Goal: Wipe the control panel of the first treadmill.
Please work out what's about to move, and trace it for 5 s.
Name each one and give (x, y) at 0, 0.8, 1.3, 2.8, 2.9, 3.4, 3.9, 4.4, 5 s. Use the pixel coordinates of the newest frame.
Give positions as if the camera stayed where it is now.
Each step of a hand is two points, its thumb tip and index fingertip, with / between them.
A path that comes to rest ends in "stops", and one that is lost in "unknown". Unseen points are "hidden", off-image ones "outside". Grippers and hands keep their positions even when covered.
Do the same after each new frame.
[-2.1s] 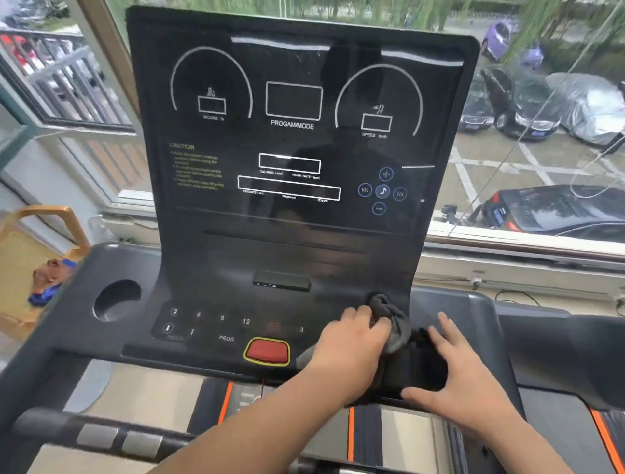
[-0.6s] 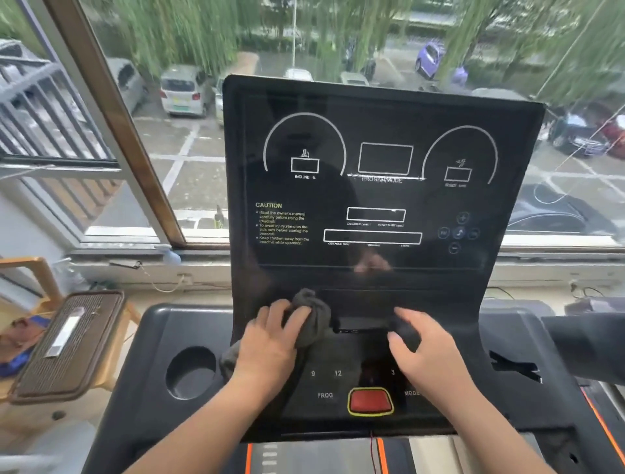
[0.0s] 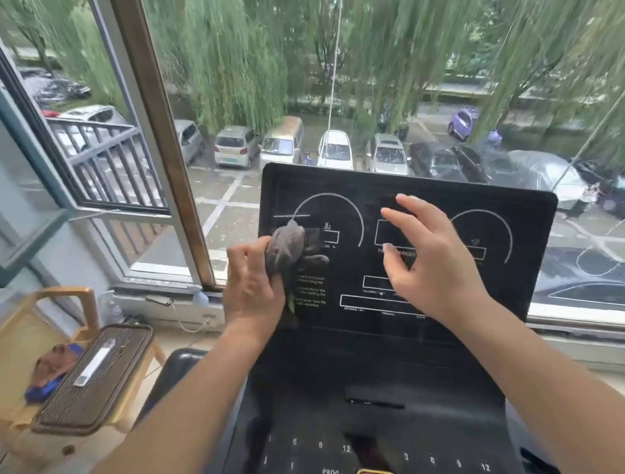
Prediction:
grey and green cleaning cloth: (284, 252) (369, 274) (417, 255) (554, 239) (543, 274) (519, 425) (448, 360) (332, 353) (297, 361)
left hand: (274, 277)/(270, 241) (336, 273)/(364, 257) (382, 263)/(417, 239) (518, 266)/(557, 236) (508, 297)/(547, 269) (502, 420)/(521, 417) (407, 360)/(446, 348) (303, 367)/(331, 345) (292, 392)/(289, 354)
right hand: (390, 250)/(387, 215) (422, 218)/(418, 180) (453, 218)/(427, 174) (581, 228)/(548, 232) (568, 257)/(540, 266) (537, 319)/(524, 311) (503, 346)/(494, 343) (418, 370)/(406, 366) (415, 416)/(415, 394)

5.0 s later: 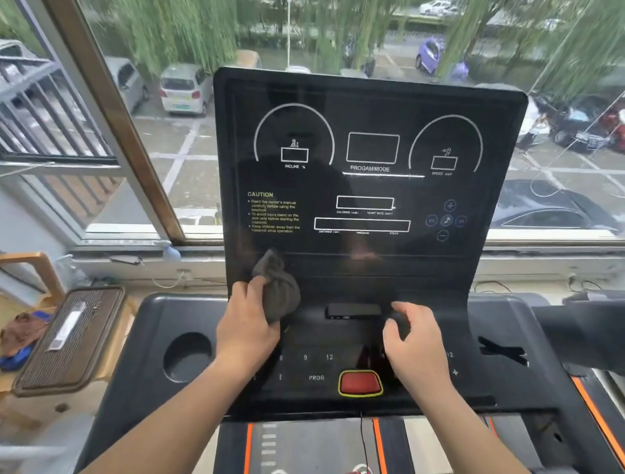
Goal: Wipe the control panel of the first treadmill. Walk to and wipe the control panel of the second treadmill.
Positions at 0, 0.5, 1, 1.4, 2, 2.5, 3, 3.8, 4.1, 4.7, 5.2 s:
grey and green cleaning cloth: (276, 289) (269, 321) (373, 380) (472, 368) (452, 316) (536, 410) (495, 438) (485, 459) outside hidden hidden
left hand: (274, 317)/(267, 283) (269, 338)/(256, 318) (371, 373)/(359, 359) (474, 370)/(457, 355) (460, 341)/(446, 310) (531, 382)/(534, 370) (509, 432)/(510, 432) (501, 410)/(506, 407) outside unknown
right hand: (391, 322)/(390, 304) (393, 348)/(403, 321) (443, 357)/(434, 334) (500, 369)/(487, 348) (534, 384)/(519, 363) (605, 421)/(594, 402) (553, 417)/(537, 401) (519, 422)/(509, 453) outside unknown

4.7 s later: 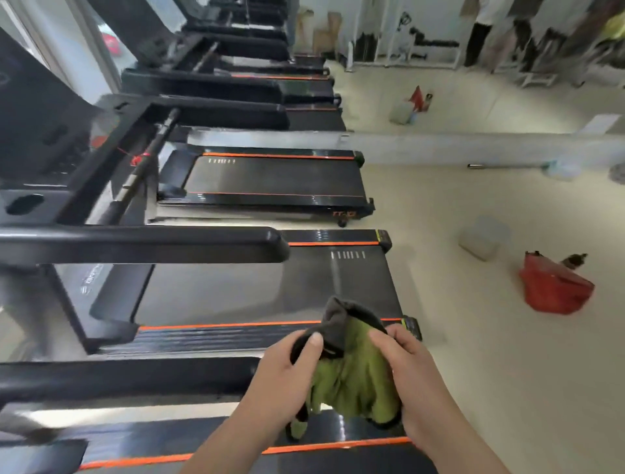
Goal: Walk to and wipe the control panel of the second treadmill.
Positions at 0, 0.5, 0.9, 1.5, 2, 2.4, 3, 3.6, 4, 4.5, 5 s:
grey and green cleaning cloth: (350, 366) (325, 239) (282, 175) (260, 116) (164, 102) (82, 89) outside outside outside outside outside
left hand: (319, 334)/(332, 344) (301, 204)/(308, 207) (264, 143)/(270, 148) (266, 105)/(261, 110) (153, 90)/(143, 99) (67, 76)/(66, 88) outside outside outside outside outside
right hand: (365, 333)/(375, 350) (344, 207)/(351, 223) (288, 154)/(294, 167) (250, 96)/(258, 101) (145, 84)/(143, 82) (47, 52)/(50, 56) outside outside outside outside outside

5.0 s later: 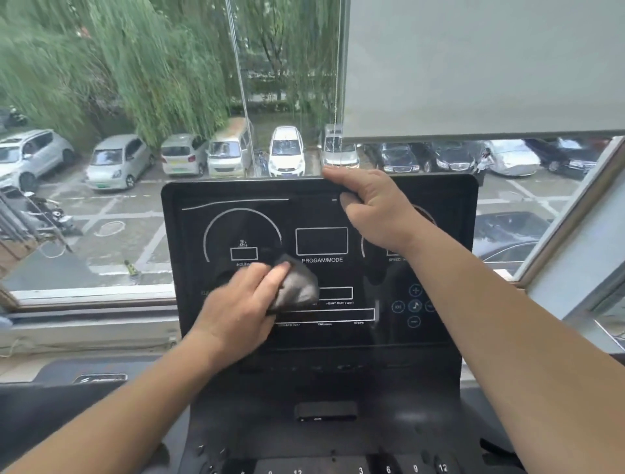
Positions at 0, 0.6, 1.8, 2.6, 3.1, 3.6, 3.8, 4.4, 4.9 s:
grey and green cleaning cloth: (288, 286) (281, 260) (325, 206) (393, 227) (418, 192) (441, 199) (452, 261) (449, 169) (460, 204)
left hand: (267, 311)/(281, 260) (262, 282)/(271, 234) (330, 238)/(310, 196) (373, 247)/(385, 207) (403, 217)/(401, 172) (421, 234)/(423, 184) (415, 274)/(446, 238) (432, 193)/(427, 150) (440, 235)/(439, 193)
right hand: (347, 200)/(323, 174) (341, 195)/(331, 169) (453, 194)/(437, 170) (463, 190)/(438, 169) (464, 173)/(436, 168) (469, 161)/(433, 172) (474, 163)/(441, 168) (484, 167)/(450, 175) (489, 164)/(453, 170)

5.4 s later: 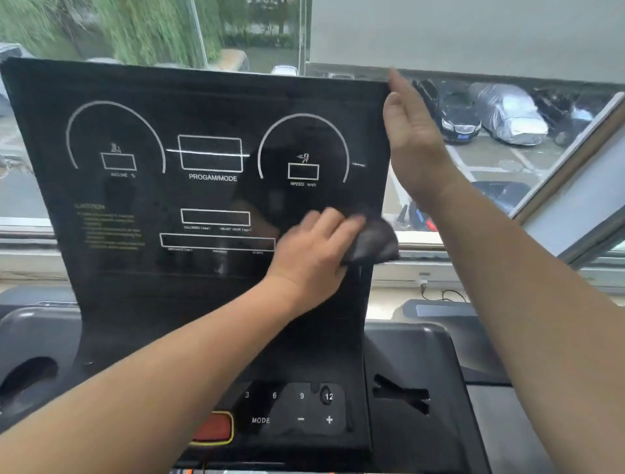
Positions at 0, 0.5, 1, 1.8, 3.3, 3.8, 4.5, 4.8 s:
grey and green cleaning cloth: (365, 241) (372, 298) (354, 349) (325, 373) (341, 409) (184, 370) (252, 386) (264, 387)
left hand: (335, 260)/(355, 216) (334, 317)/(359, 284) (324, 347)/(351, 323) (330, 383)/(330, 346) (328, 424)/(344, 394) (182, 387)/(193, 355) (269, 402)/(277, 366) (261, 407)/(281, 376)
right hand: (388, 98)/(385, 74) (387, 272)/(364, 281) (388, 312)/(366, 307) (396, 412)/(387, 392) (390, 366)/(381, 354) (336, 364)/(330, 352) (343, 366)/(335, 349) (355, 375)/(337, 357)

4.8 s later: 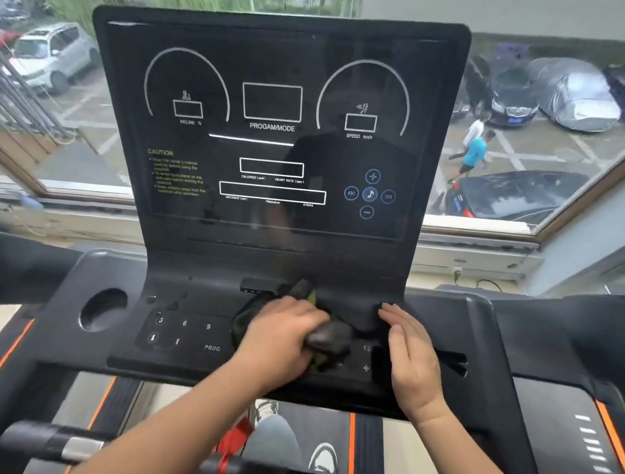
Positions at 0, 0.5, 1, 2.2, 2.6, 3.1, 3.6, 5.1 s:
grey and green cleaning cloth: (308, 330) (328, 339) (226, 313) (172, 262) (178, 261) (141, 173) (167, 244) (350, 260)
left hand: (305, 347)/(323, 323) (358, 368)/(371, 357) (244, 342)/(256, 323) (165, 284)/(161, 255) (167, 283)/(172, 251) (129, 194)/(128, 167) (155, 264)/(159, 232) (314, 269)/(348, 245)
right hand: (396, 328)/(378, 312) (395, 337)/(385, 312) (296, 327)/(298, 301) (181, 333)/(224, 261) (178, 369)/(244, 299) (181, 333)/(237, 255) (186, 335)/(238, 258) (339, 338)/(345, 327)

